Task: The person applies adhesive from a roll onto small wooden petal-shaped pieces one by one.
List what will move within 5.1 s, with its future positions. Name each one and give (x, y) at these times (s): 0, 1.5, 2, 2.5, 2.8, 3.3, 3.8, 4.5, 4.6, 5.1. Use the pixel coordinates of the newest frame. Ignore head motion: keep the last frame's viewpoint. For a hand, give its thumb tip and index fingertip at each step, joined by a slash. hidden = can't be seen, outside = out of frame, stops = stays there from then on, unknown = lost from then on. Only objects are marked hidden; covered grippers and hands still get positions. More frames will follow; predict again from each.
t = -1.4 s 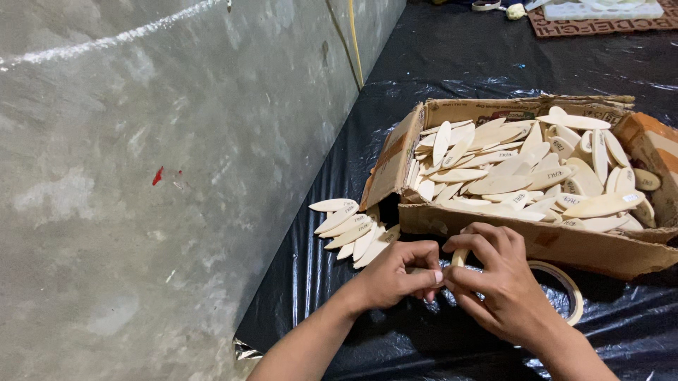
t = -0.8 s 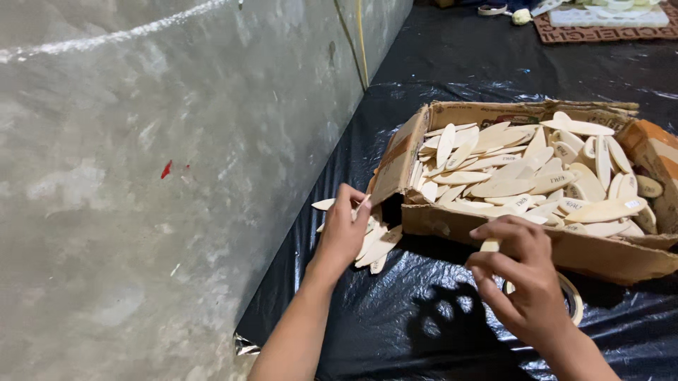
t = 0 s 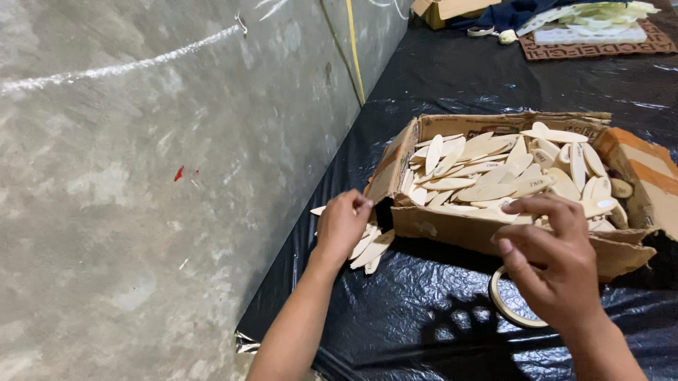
roll of adhesive tape: (527, 241) (515, 245) (518, 246) (511, 247) (466, 272) (463, 277) (468, 279) (478, 281) stops
petal-shaped wooden piece: hidden hidden hidden (418, 189) (418, 222) (428, 241) (367, 220) hidden hidden hidden
left hand: (370, 203)/(368, 209) (430, 184)/(430, 176) (430, 209)/(452, 212) (441, 185)/(446, 179) (415, 230)/(426, 220) (436, 255)/(438, 249) (371, 222)/(365, 212) (417, 176)/(416, 181) (436, 169)/(439, 170) (445, 175)/(453, 176)
right hand: (502, 242)/(498, 240) (487, 245)/(489, 223) (490, 247)/(491, 228) (479, 250)/(476, 228) (439, 271)/(433, 250) (437, 278)/(442, 248) (443, 279)/(446, 254) (450, 282)/(452, 256) stops

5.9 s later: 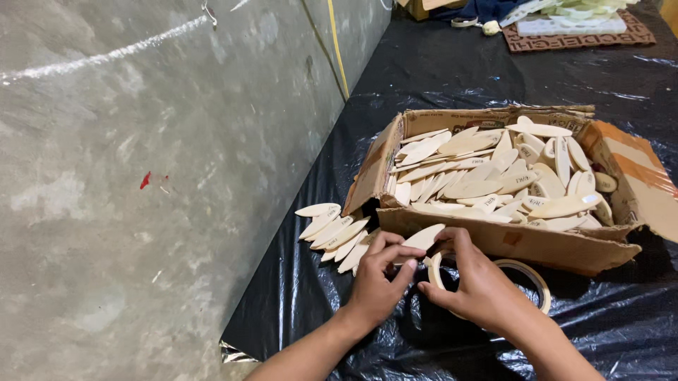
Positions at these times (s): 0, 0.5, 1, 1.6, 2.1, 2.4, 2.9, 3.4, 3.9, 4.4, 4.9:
roll of adhesive tape: (451, 282) (461, 294) (453, 288) (456, 286) hidden hidden hidden hidden hidden hidden (479, 304)
petal-shaped wooden piece: (417, 242) (422, 245) (421, 241) (418, 271) (426, 271) (422, 263) (421, 261) (427, 261) (424, 257) (424, 259) (430, 262)
left hand: (412, 261)/(423, 251) (414, 259)/(410, 257) (412, 256)/(417, 248) (413, 253)/(414, 241) (418, 260)/(416, 245) (418, 258)/(416, 247) (415, 253)/(410, 247) (421, 260)/(414, 253) (423, 262)/(417, 254) (420, 260)/(415, 257) (415, 256)/(409, 255)
right hand: (421, 288)/(438, 245) (424, 272)/(451, 268) (431, 260)/(434, 278) (431, 268)/(446, 284) (426, 258)/(437, 276) (422, 259)/(437, 277) (423, 258)/(432, 272) (429, 250)/(433, 269) (425, 254)/(436, 271) (424, 259)/(432, 268) (437, 277)/(444, 277)

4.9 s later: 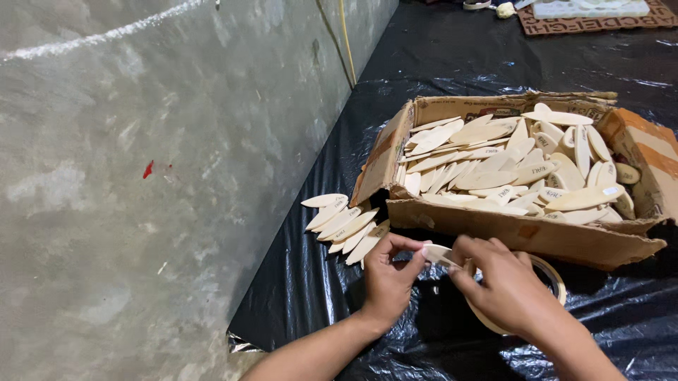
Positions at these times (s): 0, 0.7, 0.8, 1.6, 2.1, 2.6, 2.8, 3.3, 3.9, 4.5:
roll of adhesive tape: (494, 301) (482, 282) (482, 282) (486, 287) (489, 290) (488, 286) (488, 284) (488, 265) (484, 262) (482, 265)
petal-shaped wooden piece: (443, 256) (438, 251) (438, 252) (437, 257) (441, 260) (441, 249) (444, 239) (443, 245) (443, 247) (438, 251)
left hand: (427, 250)/(422, 249) (423, 254)/(417, 254) (427, 258)/(419, 256) (428, 265)/(422, 264) (432, 267)/(430, 259) (434, 252)/(434, 249) (429, 248)/(430, 240) (434, 252)/(433, 240) (435, 254)/(435, 247) (430, 251)/(427, 258)
right hand: (450, 272)/(457, 271) (443, 253)/(450, 261) (444, 252)/(451, 262) (445, 254)/(452, 262) (447, 258)/(452, 248) (450, 274)/(469, 240) (456, 263)/(461, 265) (453, 250)/(461, 248) (451, 251)/(460, 255) (449, 252)/(457, 255)

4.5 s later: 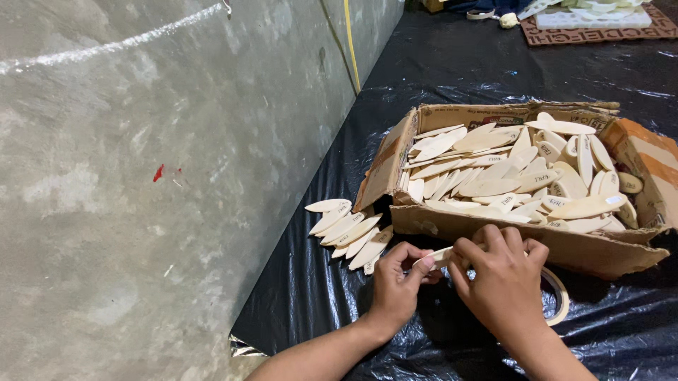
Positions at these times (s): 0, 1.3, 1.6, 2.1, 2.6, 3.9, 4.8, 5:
roll of adhesive tape: (485, 271) (484, 287) (494, 280) (502, 288) (501, 289) (495, 290) (465, 265) (463, 265)
petal-shaped wooden piece: (441, 257) (441, 262) (444, 261) (447, 268) (445, 270) (434, 269) (420, 267) (421, 269)
left hand: (433, 257)/(430, 264) (436, 265)/(432, 263) (439, 268)/(437, 262) (441, 273)/(441, 267) (443, 273)/(441, 271) (445, 266)/(440, 272) (432, 259)/(423, 268) (433, 257)/(425, 265)
right hand: (452, 258)/(460, 261) (445, 280)/(466, 251) (460, 266)/(473, 262) (463, 268)/(464, 267) (462, 270)/(464, 270) (450, 273)/(450, 270) (437, 268)/(439, 260) (435, 263)/(439, 259)

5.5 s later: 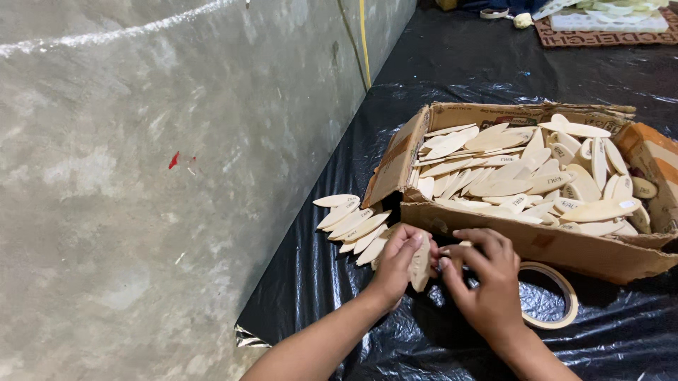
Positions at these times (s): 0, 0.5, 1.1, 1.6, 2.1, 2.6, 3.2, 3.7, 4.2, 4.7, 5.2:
roll of adhesive tape: (470, 267) (464, 267) (473, 292) (465, 297) (465, 289) (465, 286) (467, 280) (470, 281) (493, 292) (492, 286) (493, 287)
petal-shaped wooden piece: (420, 262) (424, 264) (423, 259) (435, 251) (441, 250) (441, 249) (442, 249) (442, 252) (448, 252) stops
left hand: (420, 236)/(425, 240) (447, 254)/(445, 254) (438, 246)/(442, 245) (437, 247)/(440, 231) (441, 252)/(449, 232) (442, 252)/(450, 232) (443, 252)/(451, 233) (445, 251)/(454, 239) (437, 247)/(449, 236) (445, 253)/(451, 240) (448, 259)/(451, 248)
right hand: (443, 262)/(446, 257) (446, 260)/(446, 226) (447, 257)/(449, 267) (445, 256)/(444, 266) (447, 253)/(448, 260) (448, 255)/(450, 258) (446, 255)/(453, 261) (445, 261)/(458, 266) (457, 260)/(463, 263) (458, 252)/(462, 252) (460, 254)/(468, 259)

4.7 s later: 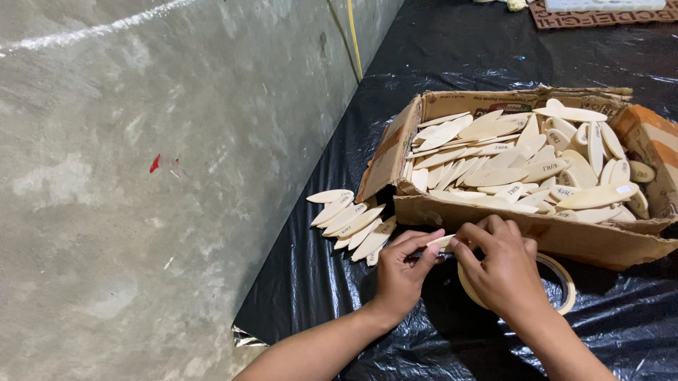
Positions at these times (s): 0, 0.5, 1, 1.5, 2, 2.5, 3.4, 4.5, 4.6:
roll of adhesive tape: (487, 277) (488, 278) (483, 276) (487, 273) (492, 274) (491, 263) (484, 270) (505, 283) (505, 283)
left hand: (438, 246)/(444, 233) (441, 252)/(444, 240) (450, 259)/(447, 249) (434, 246)/(436, 240) (437, 249)/(438, 241) (438, 251)/(440, 244) (435, 249)/(435, 248) stops
right hand: (452, 244)/(456, 243) (454, 246)/(463, 250) (453, 250)/(460, 244) (453, 264)/(468, 245) (458, 248)/(464, 245) (456, 245)/(477, 242) (450, 266)/(463, 233) (460, 251)/(462, 252) (461, 252)/(463, 252)

